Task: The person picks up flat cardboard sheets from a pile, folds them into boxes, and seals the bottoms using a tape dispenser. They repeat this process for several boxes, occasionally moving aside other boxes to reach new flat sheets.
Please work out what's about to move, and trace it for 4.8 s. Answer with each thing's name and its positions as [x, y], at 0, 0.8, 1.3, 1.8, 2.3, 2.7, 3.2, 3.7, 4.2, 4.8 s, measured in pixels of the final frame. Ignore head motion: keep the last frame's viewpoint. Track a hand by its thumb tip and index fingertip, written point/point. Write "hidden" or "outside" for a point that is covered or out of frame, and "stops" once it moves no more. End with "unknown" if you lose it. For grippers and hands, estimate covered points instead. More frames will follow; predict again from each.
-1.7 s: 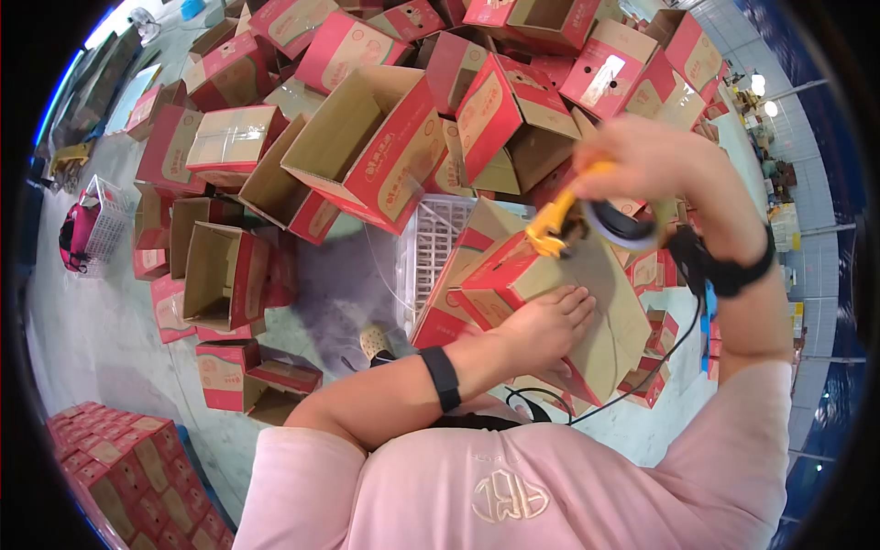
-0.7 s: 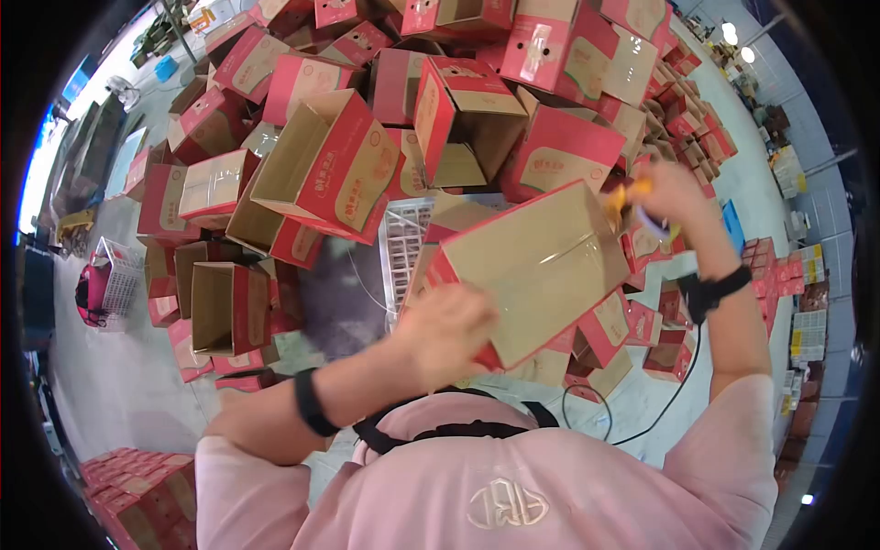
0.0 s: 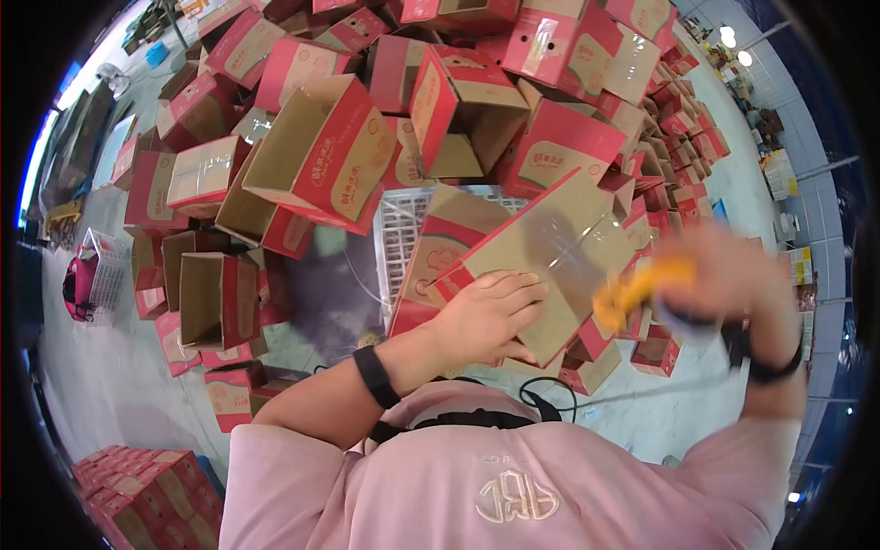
yellow tape dispenser: [653, 293] [596, 105] [577, 320] [611, 315] [605, 305] [617, 296] [586, 180] [630, 195] [609, 230] [606, 265]
red and tan cardboard box: [539, 268] outside [329, 9] stops
red and tan cardboard box: [443, 254] [443, 254] [491, 279] [508, 308] [549, 291] [550, 283] [585, 262] [543, 289] [529, 277] [512, 279]
left hand: [525, 355]/[544, 305] [421, 93]/[390, 58] [437, 288]/[415, 260] [428, 251]/[439, 222] [529, 211]/[480, 150] [498, 197]/[469, 140] [550, 214]/[556, 190] [638, 341]/[669, 311] [480, 339]/[493, 331] [501, 215]/[476, 192]
right hand: [664, 291]/[659, 275] [610, 144]/[611, 115] [579, 331]/[575, 324] [626, 328]/[624, 313] [618, 330]/[624, 290] [626, 327]/[618, 291] [593, 212]/[594, 166] [650, 210]/[649, 180] [641, 240]/[620, 220] [622, 308]/[647, 257]

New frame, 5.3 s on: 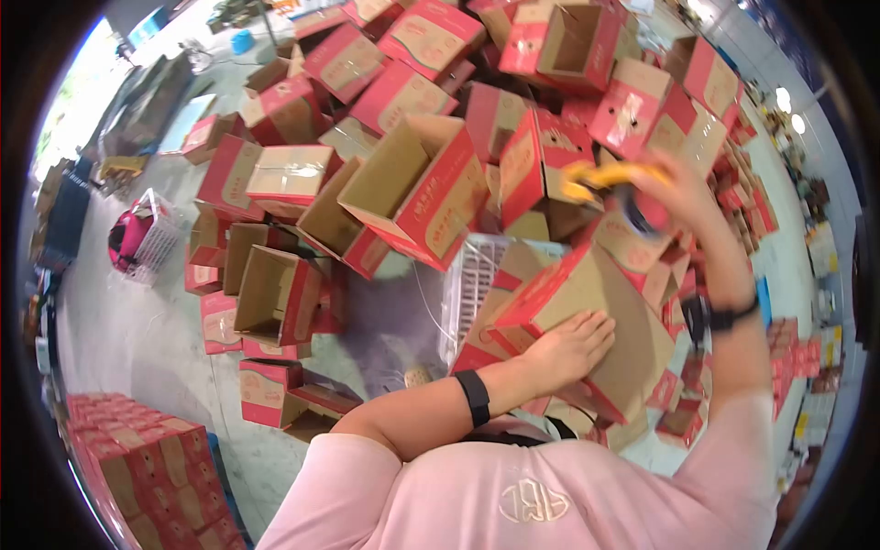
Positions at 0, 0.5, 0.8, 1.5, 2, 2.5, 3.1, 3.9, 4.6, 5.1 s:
yellow tape dispenser: [622, 192] [614, 263] [673, 372] [690, 269] [582, 285] [623, 383] [692, 170] [653, 376] [681, 327] [695, 266]
red and tan cardboard box: [584, 330] [591, 342] [581, 327] [591, 331] [597, 359] [594, 315] [505, 4] [406, 131] stops
red and tan cardboard box: [498, 309] [498, 309] [498, 309] [498, 309] [498, 309] [498, 309] [498, 309] [574, 351] [633, 329] [602, 357]
left hand: [584, 392]/[610, 335] [586, 391]/[610, 339] [586, 393]/[607, 353] [570, 415]/[603, 378] [592, 418]/[616, 382] [599, 418]/[623, 379] [570, 171]/[556, 138] [497, 306]/[509, 291] [583, 270]/[569, 224] [604, 381]/[621, 362]
right hand: [634, 177]/[635, 169] [605, 253]/[614, 236] [689, 402]/[697, 367] [690, 257]/[699, 247] [562, 270]/[576, 254] [620, 394]/[628, 379] [700, 202]/[703, 180] [645, 397]/[641, 390] [681, 350]/[698, 311] [711, 275]/[710, 254]

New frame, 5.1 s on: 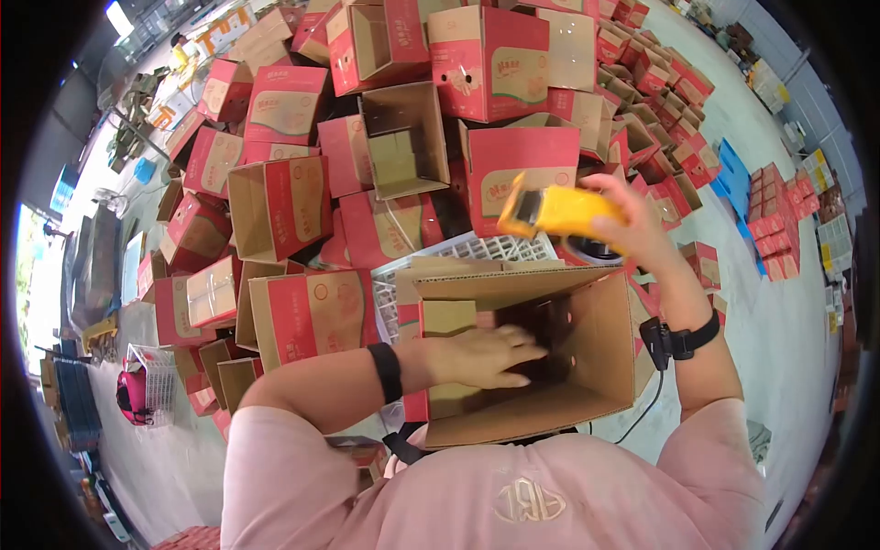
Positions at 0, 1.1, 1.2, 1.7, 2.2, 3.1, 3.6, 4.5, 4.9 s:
yellow tape dispenser: [567, 217] [593, 259] [632, 266] [516, 249] [387, 314] [587, 346] [442, 214] [567, 348] [567, 154]
red and tan cardboard box: [523, 351] [499, 327] [498, 330] [451, 358] [405, 379] [504, 325] [426, 367] [523, 333] [418, 51]
left hand: [521, 385]/[539, 353] [443, 288]/[437, 265] [446, 292]/[436, 267] [507, 396]/[504, 344] [509, 405]/[506, 345] [475, 368]/[456, 328] [508, 421]/[514, 377] [526, 412]/[526, 371] [458, 269]/[384, 155]
right hand: [592, 221]/[586, 188] [648, 265]/[621, 233] [661, 315]/[647, 252] [549, 251]/[550, 217] [361, 313]/[371, 287] [587, 361]/[590, 334] [417, 203]/[433, 188] [563, 364]/[567, 338] [597, 161]/[598, 137]

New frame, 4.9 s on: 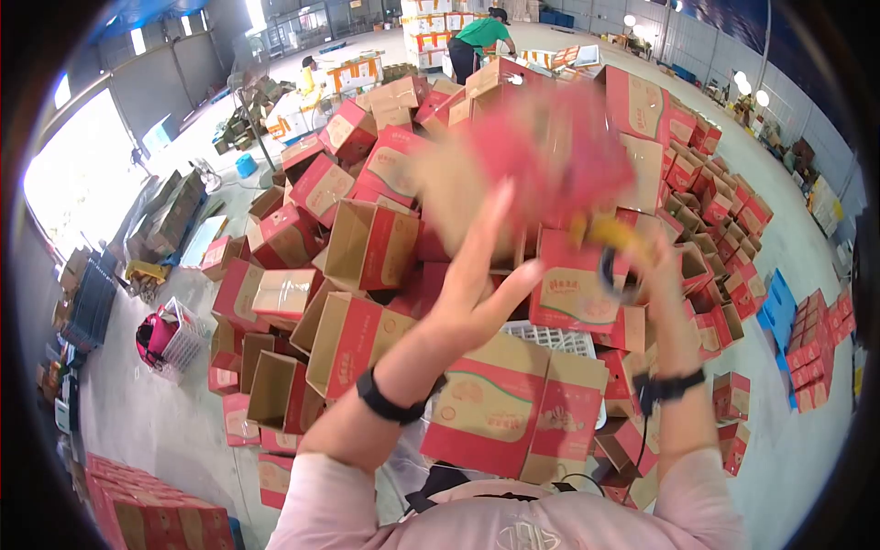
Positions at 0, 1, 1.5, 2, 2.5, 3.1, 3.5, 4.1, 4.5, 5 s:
yellow tape dispenser: [612, 252] [639, 418] [600, 403] [582, 305] [632, 312] [591, 353] [603, 332] [577, 316] [445, 332] [567, 388]
red and tan cardboard box: [525, 158] [369, 153] stops
red and tan cardboard box: [516, 408] [532, 403] [543, 395] [572, 372] [537, 403] [519, 406] [535, 394] [533, 397] [504, 396] [539, 399]
left hand: [527, 274]/[507, 206] [441, 378]/[450, 365] [473, 329]/[463, 298] [502, 380]/[510, 353] [597, 436]/[634, 405] [454, 440]/[478, 423] [505, 351]/[493, 329] [529, 446]/[546, 399] [525, 449]/[541, 401] [522, 444]/[538, 412]
right hand: [632, 258]/[637, 242] [633, 433]/[627, 428] [605, 433]/[620, 390] [580, 329]/[596, 293] [648, 313]/[650, 298] [604, 360]/[600, 340] [624, 343]/[620, 326] [595, 324]/[605, 300] [422, 324]/[436, 310] [585, 411]/[589, 373]

